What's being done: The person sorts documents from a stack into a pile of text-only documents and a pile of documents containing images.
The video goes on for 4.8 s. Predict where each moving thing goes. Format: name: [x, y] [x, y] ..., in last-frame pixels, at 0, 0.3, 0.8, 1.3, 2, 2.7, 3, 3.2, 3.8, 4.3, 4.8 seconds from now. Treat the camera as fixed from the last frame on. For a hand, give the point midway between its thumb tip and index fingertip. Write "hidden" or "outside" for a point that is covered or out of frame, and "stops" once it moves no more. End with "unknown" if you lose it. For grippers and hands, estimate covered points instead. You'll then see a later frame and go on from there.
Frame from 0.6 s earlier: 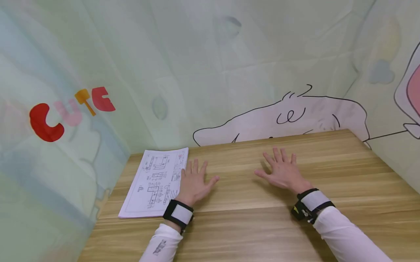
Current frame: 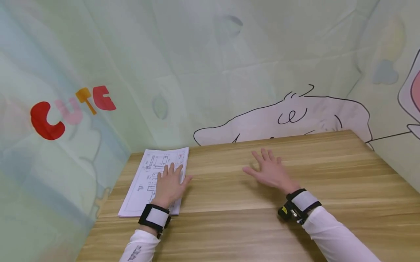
technical drawing document: [155, 181] [155, 181] [155, 181] [159, 181] [162, 181] [166, 180] [174, 178] [179, 175] [191, 163] [214, 155] [239, 156]
left hand: [191, 170] [173, 174] [150, 181] [151, 184] [157, 183] [161, 183] [166, 181] [168, 180] [170, 172] [201, 166] [221, 163]
right hand: [253, 159] [243, 158] [224, 163] [207, 173] [190, 180] [192, 177] [198, 175] [203, 175] [219, 165] [243, 156] [268, 156]

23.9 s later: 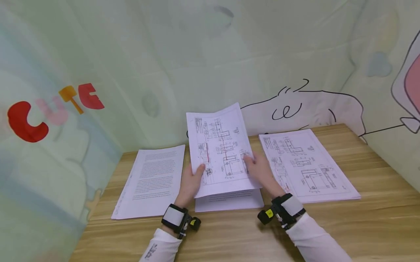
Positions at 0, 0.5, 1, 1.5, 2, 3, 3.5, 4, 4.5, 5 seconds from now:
technical drawing document with red lines: [221, 150] [232, 149] [262, 156] [263, 164] stops
text-only document: [154, 180] [154, 180] [154, 180] [154, 180] [154, 180] [154, 180] [154, 180] [117, 185] [126, 183] [137, 175]
left hand: [208, 162] [215, 163] [241, 167] [245, 179] [237, 171] [131, 164] [106, 183] [107, 187] [117, 186] [119, 179]
right hand: [250, 153] [262, 153] [293, 156] [295, 163] [282, 157] [191, 166] [165, 172] [153, 175] [155, 180] [168, 173]

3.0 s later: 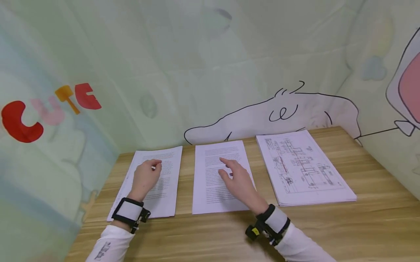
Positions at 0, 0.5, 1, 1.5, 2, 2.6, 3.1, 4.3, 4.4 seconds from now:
text-only document: [152, 182] [152, 182] [155, 181] [162, 180] [172, 172] [198, 154] [220, 167] [224, 175] [224, 175]
left hand: [165, 163] [141, 182] [142, 186] [151, 185] [153, 178] [183, 165] [204, 171] [197, 173] [192, 171]
right hand: [224, 164] [197, 171] [185, 174] [187, 180] [199, 173] [228, 158] [250, 167] [252, 169] [248, 169]

